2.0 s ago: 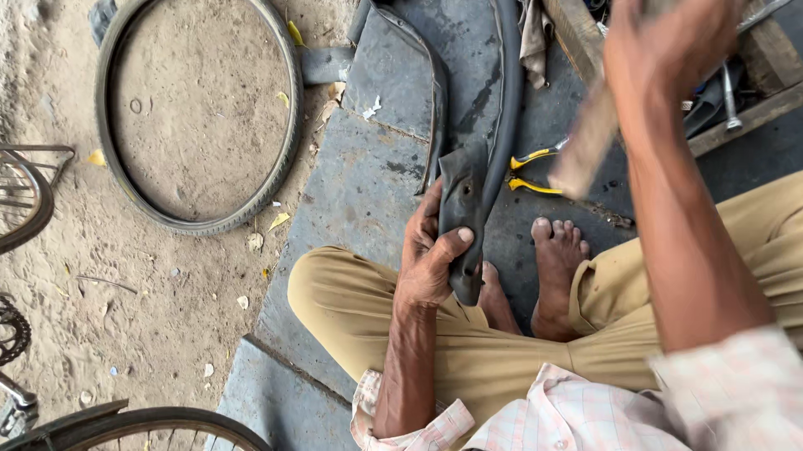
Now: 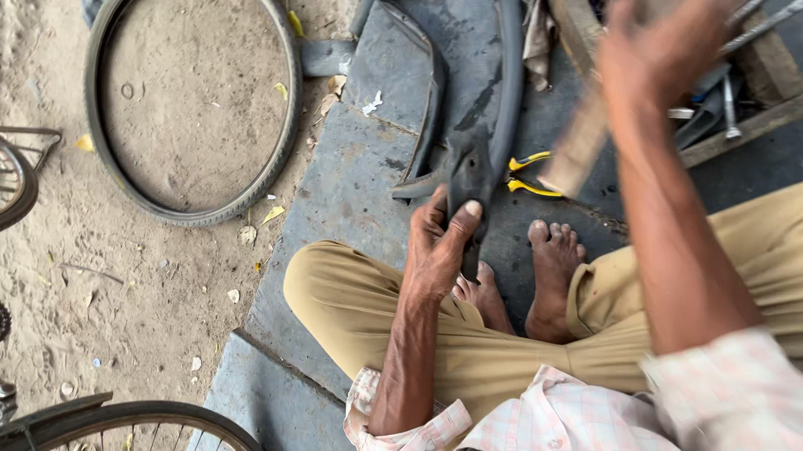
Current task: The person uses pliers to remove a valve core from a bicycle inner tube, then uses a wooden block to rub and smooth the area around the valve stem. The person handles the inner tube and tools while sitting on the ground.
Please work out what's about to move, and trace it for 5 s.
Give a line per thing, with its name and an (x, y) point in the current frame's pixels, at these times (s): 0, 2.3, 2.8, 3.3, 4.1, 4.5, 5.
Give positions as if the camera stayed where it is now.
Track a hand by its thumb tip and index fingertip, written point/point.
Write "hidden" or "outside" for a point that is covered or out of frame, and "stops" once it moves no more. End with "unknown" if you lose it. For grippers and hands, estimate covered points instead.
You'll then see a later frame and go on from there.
black rubber bicycle inner tube: (469, 169) (485, 171) (491, 163) (483, 171) (483, 178) (476, 161) (480, 159)
wooden sanding block with maroon sandpaper: (602, 100) (556, 199) (619, 146) (616, 112) (539, 168) (545, 120) (539, 119)
left hand: (479, 204)/(484, 198) (481, 204)/(484, 188) (479, 206)/(482, 179) (476, 203)/(481, 193) (485, 219)/(477, 176) (483, 221)/(469, 183) (481, 214)/(471, 184)
right hand: (592, 7)/outside (563, 167)/(578, 130) (591, 109)/(630, 69) (595, 28)/(621, 17) (516, 112)/(495, 141) (550, 64)/(509, 65) (536, 79)/(499, 92)

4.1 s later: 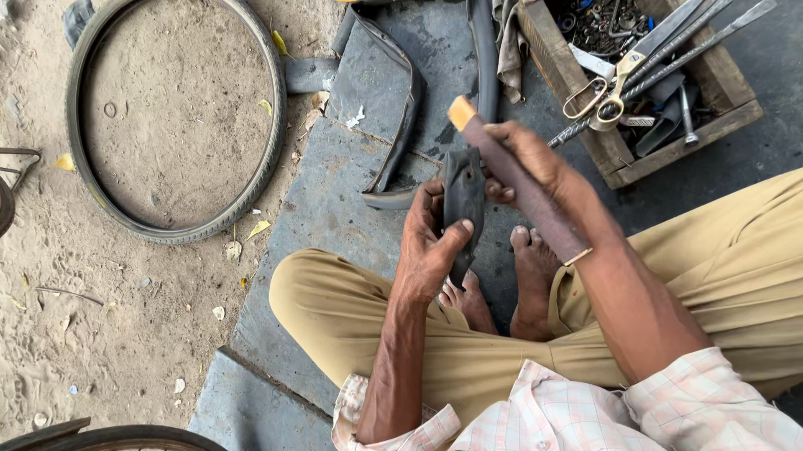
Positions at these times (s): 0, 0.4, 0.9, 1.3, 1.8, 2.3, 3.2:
black rubber bicycle inner tube: (464, 185) (458, 171) (462, 169) (468, 173) (449, 175) (458, 175) (457, 194)
wooden sanding block with maroon sandpaper: (518, 179) (521, 133) (516, 133) (503, 149) (548, 167) (611, 119) (499, 121)
left hand: (466, 224)/(460, 184) (465, 227)/(452, 191) (463, 220)/(454, 192) (464, 222)/(466, 204) (448, 211)/(447, 189) (459, 213)/(460, 190) (465, 218)/(468, 192)
right hand: (496, 127)/(478, 154) (523, 82)/(488, 84) (512, 96)/(480, 108) (488, 119)/(463, 132) (534, 113)/(510, 125) (594, 41)/(634, 20) (501, 80)/(529, 55)

